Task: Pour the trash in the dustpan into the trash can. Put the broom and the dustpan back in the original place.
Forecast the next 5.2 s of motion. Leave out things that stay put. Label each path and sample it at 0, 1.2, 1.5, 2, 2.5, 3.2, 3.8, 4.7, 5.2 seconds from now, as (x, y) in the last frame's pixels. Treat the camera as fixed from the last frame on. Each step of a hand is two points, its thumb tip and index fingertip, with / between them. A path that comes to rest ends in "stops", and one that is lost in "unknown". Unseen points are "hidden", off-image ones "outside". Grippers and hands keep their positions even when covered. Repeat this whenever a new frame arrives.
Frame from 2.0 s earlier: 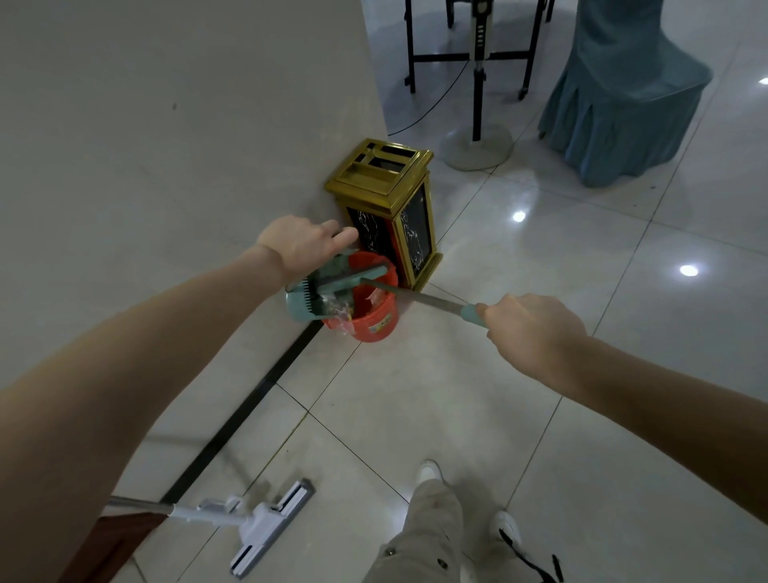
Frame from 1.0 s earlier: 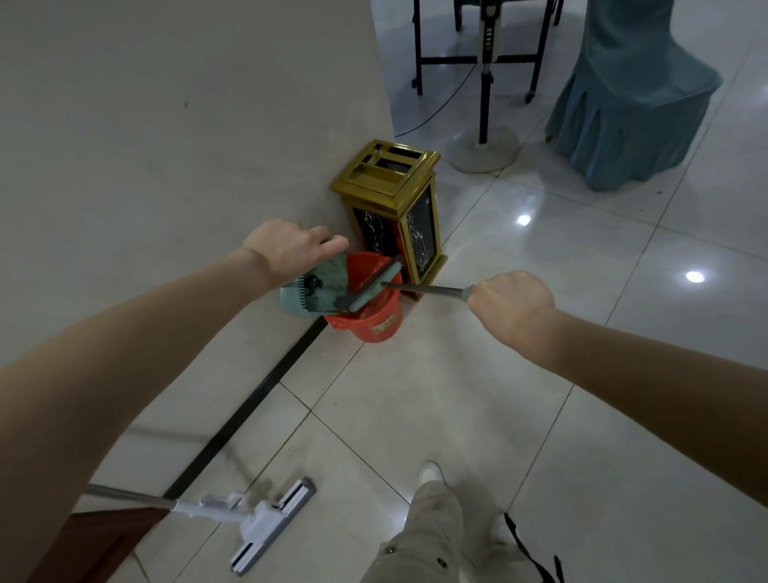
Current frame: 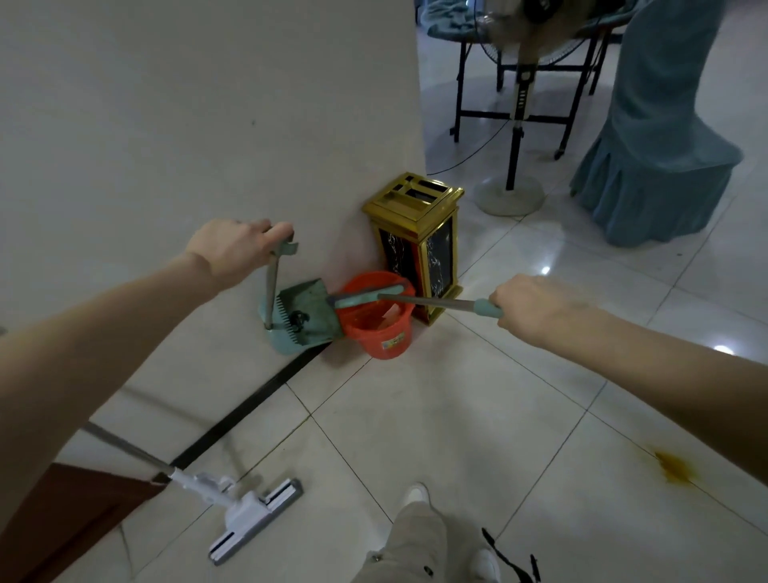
green long-handled dustpan: (300, 316) (226, 340) (246, 341) (264, 337) (260, 338) (261, 342) (263, 340) (253, 326) (246, 321)
green broom with yellow tip: (442, 303) (312, 327) (308, 333) (296, 322) (268, 303) (262, 290) (261, 289) (258, 272) (252, 273)
left hand: (275, 249)/(280, 229) (220, 308)/(239, 298) (235, 308)/(258, 301) (252, 314)/(261, 299) (269, 314)/(263, 277) (277, 300)/(266, 275) (275, 298)/(266, 277) (265, 277)/(251, 260) (252, 274)/(239, 253)
right hand: (504, 314)/(502, 312) (292, 284)/(294, 278) (270, 285)/(268, 280) (250, 276)/(243, 260) (223, 258)/(212, 243) (215, 249)/(201, 234) (215, 248)/(204, 237) (215, 233)/(208, 219) (212, 227)/(202, 208)

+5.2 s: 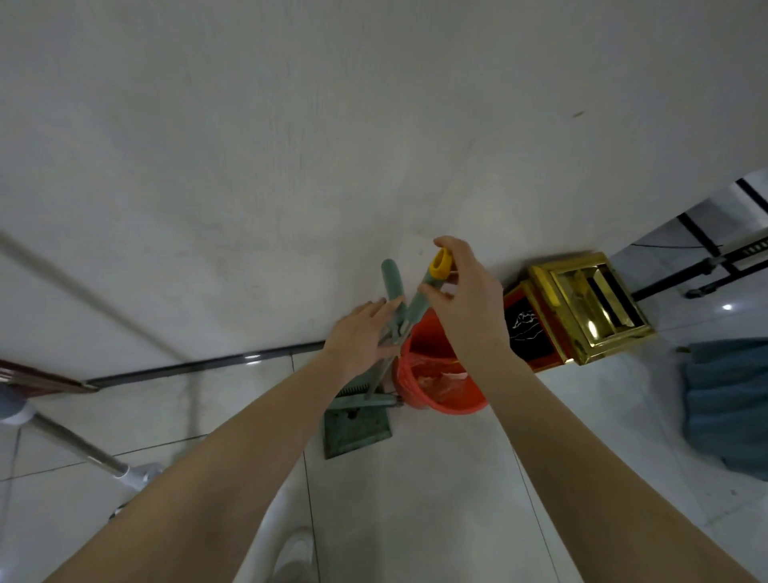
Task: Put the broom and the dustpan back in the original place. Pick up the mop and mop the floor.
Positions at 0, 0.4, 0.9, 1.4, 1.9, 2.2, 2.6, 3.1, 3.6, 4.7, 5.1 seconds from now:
green long-handled dustpan: (356, 422) (344, 402) stops
green broom with yellow tip: (398, 339) (387, 363) (387, 363) hidden hidden hidden hidden hidden hidden hidden hidden
white mop with steel pole: (18, 409) (18, 409) (18, 409) (18, 409) outside outside outside outside outside outside outside
left hand: (400, 345)/(397, 293) (309, 352)/(298, 309) outside outside outside outside outside outside outside outside outside
right hand: (424, 286)/(433, 244) (383, 279)/(382, 232) (1, 409)/outside outside outside outside outside outside outside outside outside

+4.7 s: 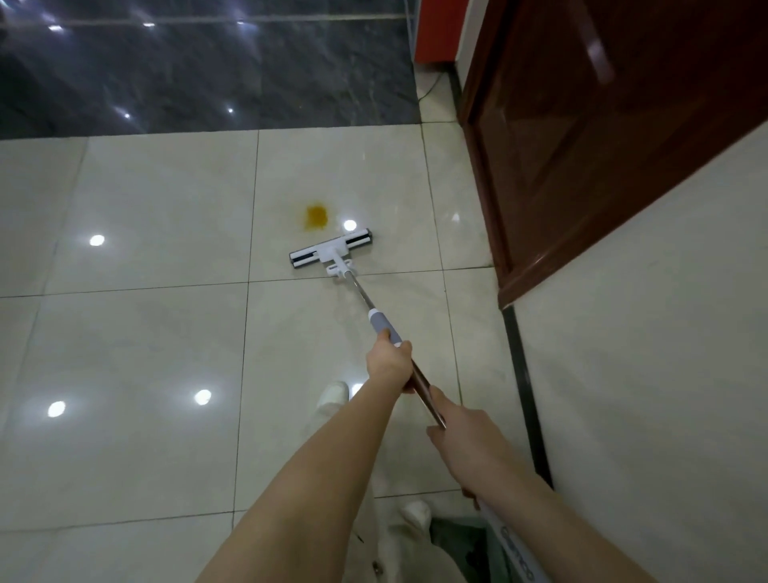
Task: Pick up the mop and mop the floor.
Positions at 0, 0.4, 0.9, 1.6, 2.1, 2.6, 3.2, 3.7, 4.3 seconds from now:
white mop with steel pole: (384, 327) (336, 227) (303, 158) (370, 319) (350, 283) (279, 125) (235, 59) (228, 92) (228, 220)
left hand: (404, 343)/(393, 332) (351, 237)/(347, 234) (314, 170)/(308, 166) (394, 338)/(374, 321) (367, 293)/(350, 290) (293, 131)/(285, 137) (247, 67)/(245, 76) (247, 103)/(245, 110) (257, 230)/(257, 235)
right hand: (429, 419)/(428, 380) (361, 278)/(363, 252) (322, 195)/(321, 168) (420, 422)/(410, 363) (381, 359)/(376, 311) (287, 139)/(289, 118) (240, 70)/(238, 59) (239, 91)/(229, 77) (263, 235)/(242, 225)

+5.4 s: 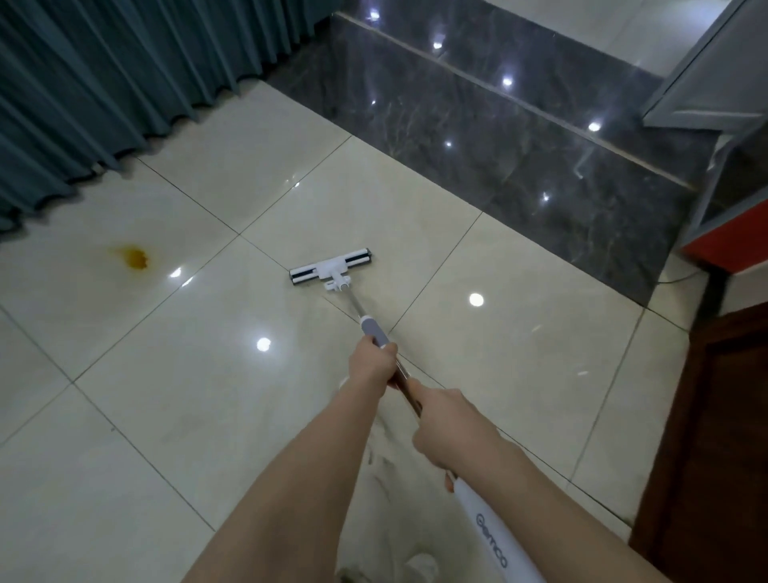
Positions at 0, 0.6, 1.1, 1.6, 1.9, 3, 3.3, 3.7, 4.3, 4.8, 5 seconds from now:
white mop with steel pole: (374, 332) (315, 170) (335, 194) (351, 320) (321, 346) (70, 186) (49, 152) (11, 149) (69, 170) (150, 167) (142, 137)
left hand: (389, 345)/(381, 344) (329, 188)/(327, 194) (363, 216)/(355, 222) (380, 322)/(372, 330) (351, 345)/(347, 354) (114, 201)/(121, 210) (91, 172)/(97, 179) (53, 168)/(60, 177) (117, 190)/(121, 198) (192, 181)/(195, 189) (184, 154)/(184, 161)
right hand: (426, 415)/(396, 379) (350, 208)/(333, 187) (384, 225)/(374, 218) (443, 352)/(402, 332) (412, 378)/(371, 363) (112, 186)/(92, 184) (93, 149)/(74, 149) (47, 151)/(34, 146) (116, 165)/(85, 158) (210, 162)/(182, 160) (188, 139)/(174, 145)

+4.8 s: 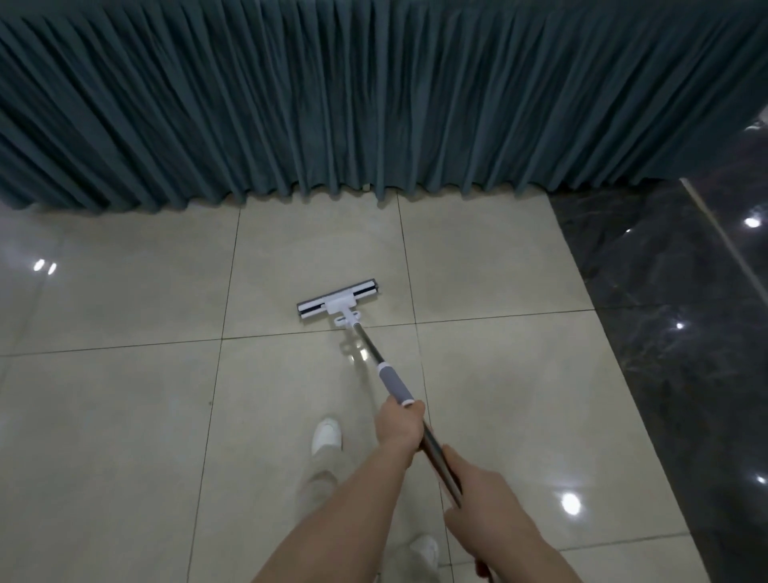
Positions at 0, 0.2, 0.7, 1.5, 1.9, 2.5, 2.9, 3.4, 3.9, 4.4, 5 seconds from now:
white mop with steel pole: (395, 385) (413, 342) (367, 215) (288, 248) (332, 389) outside outside outside outside outside (55, 534)
left hand: (419, 404)/(416, 407) (434, 366)/(429, 367) (384, 238)/(381, 245) (300, 269)/(304, 273) (351, 399)/(353, 401) outside outside outside outside (329, 553)/(334, 557) (108, 502)/(121, 508)
right hand: (456, 508)/(429, 434) (455, 446)/(434, 402) (380, 260)/(371, 252) (287, 304)/(293, 285) (365, 476)/(360, 451) outside outside outside outside outside (146, 509)/(96, 524)

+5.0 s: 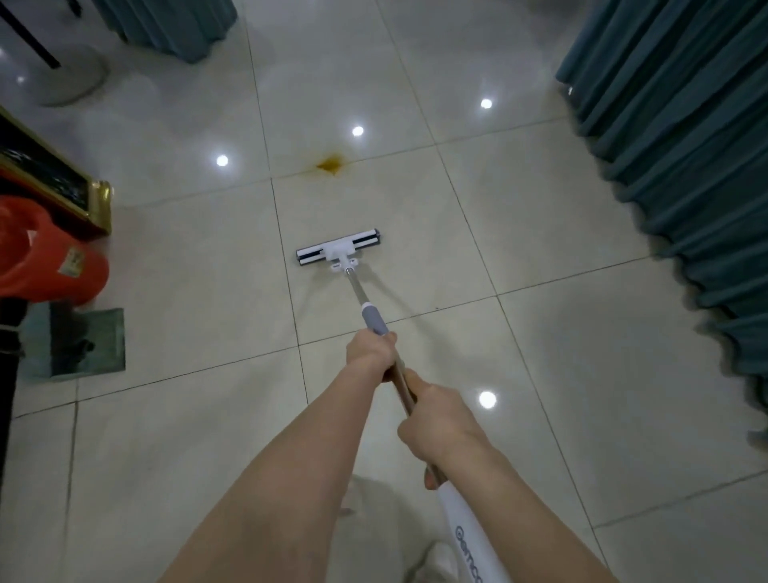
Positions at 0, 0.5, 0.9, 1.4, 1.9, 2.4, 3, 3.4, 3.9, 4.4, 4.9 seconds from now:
white mop with steel pole: (374, 320) (303, 153) (299, 74) (274, 18) (254, 34) (285, 75) (297, 6) outside (257, 45) (243, 160) (198, 259)
left hand: (392, 335)/(388, 343) (324, 180)/(321, 193) (316, 102)/(314, 115) (290, 49)/(289, 61) (275, 67)/(274, 79) (312, 110)/(310, 124) (318, 37)/(315, 51) (296, 9)/(296, 21) (270, 71)/(272, 75) (264, 185)/(267, 195) (228, 280)/(231, 288)
right hand: (420, 420)/(393, 364) (311, 197)/(306, 174) (307, 100)/(303, 91) (270, 31)/(274, 23) (241, 48)/(249, 42) (272, 93)/(273, 93) (289, 16)/(292, 19) outside (240, 77)/(256, 67) (234, 210)/(246, 200) (167, 336)/(184, 324)

